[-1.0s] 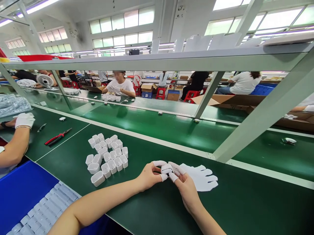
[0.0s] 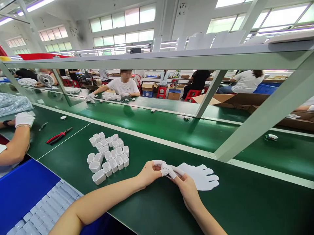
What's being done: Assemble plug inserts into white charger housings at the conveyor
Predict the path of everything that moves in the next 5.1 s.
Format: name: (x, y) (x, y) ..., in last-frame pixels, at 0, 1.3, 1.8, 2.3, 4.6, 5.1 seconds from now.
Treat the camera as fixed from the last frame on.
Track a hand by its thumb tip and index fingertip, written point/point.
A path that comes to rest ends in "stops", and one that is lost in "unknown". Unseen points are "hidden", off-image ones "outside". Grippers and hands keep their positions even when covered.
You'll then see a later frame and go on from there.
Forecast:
white charger housing with plug insert: (166, 170) (169, 176) (175, 193) (172, 191) (158, 149) (158, 149)
left hand: (169, 172)/(167, 165) (169, 185)/(172, 167) (158, 198)/(163, 198) (164, 195)/(171, 184) unknown
right hand: (168, 170)/(166, 166) (169, 181)/(171, 168) (181, 206)/(182, 187) (176, 197)/(175, 182) (174, 168)/(170, 167) (180, 167)/(178, 166)

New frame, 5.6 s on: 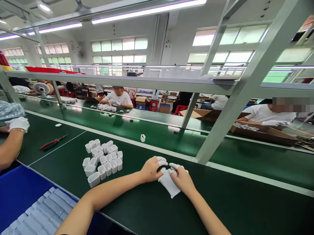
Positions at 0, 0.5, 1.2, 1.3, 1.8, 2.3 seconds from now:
white fabric glove: (170, 182) (179, 189) (168, 183) (168, 178) (174, 186) (175, 191)
left hand: (164, 172)/(168, 166) (171, 201)/(173, 207) (154, 171)/(161, 162) (154, 172)/(164, 167) (163, 183)/(174, 189) (169, 192)/(175, 186)
right hand: (173, 171)/(170, 164) (180, 165)/(177, 161) (180, 170)/(178, 168) (181, 169)/(178, 165) (171, 179)/(171, 185) (179, 170)/(174, 162)

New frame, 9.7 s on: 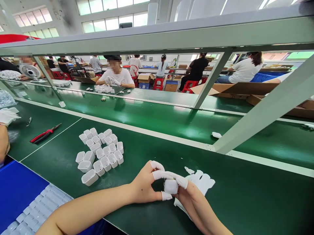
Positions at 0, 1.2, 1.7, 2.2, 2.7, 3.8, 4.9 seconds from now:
white charger housing: (171, 187) (170, 192) (166, 188) (166, 188) (168, 193) (168, 191) (167, 187)
left hand: (172, 199)/(172, 178) (174, 209)/(175, 185) (172, 205)/(173, 182) (171, 203)/(173, 180) (171, 205)/(176, 184) (174, 208)/(176, 183) (171, 211)/(175, 178)
right hand: (176, 176)/(165, 172) (174, 184)/(162, 185) (172, 183)/(158, 180) (166, 186)/(157, 184) (162, 194)/(157, 185) (167, 182)/(163, 193) (166, 186)/(160, 188)

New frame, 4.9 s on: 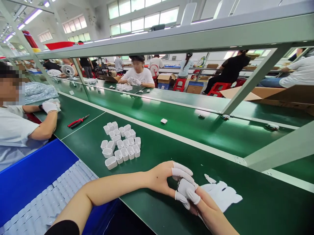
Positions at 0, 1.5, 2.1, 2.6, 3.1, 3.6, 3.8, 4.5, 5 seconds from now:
white charger housing: (185, 188) (175, 172) (177, 176) (175, 181) (176, 181) (174, 181) stops
white plug insert with metal prongs: hidden (188, 176) (186, 176) (183, 181) (182, 177) (178, 178) stops
left hand: (189, 211)/(195, 182) (178, 186)/(176, 167) (178, 189)/(180, 169) (181, 194)/(176, 172) (180, 196)/(172, 179) (178, 195)/(171, 179) stops
right hand: (186, 186)/(177, 188) (187, 178)/(187, 169) (186, 180)/(188, 169) (186, 180)/(185, 173) (184, 183)/(186, 171) (180, 184)/(179, 171) stops

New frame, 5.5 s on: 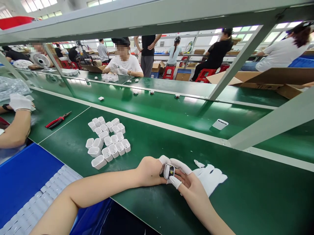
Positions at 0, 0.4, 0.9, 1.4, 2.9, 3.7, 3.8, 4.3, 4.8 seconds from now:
left hand: (170, 182)/(163, 169) (170, 182)/(162, 169) (170, 181)/(163, 168) (169, 185)/(165, 168) (171, 187)/(165, 169) (169, 186)/(164, 169) (170, 186)/(164, 169) (168, 185)/(164, 170) (169, 180)/(173, 160)

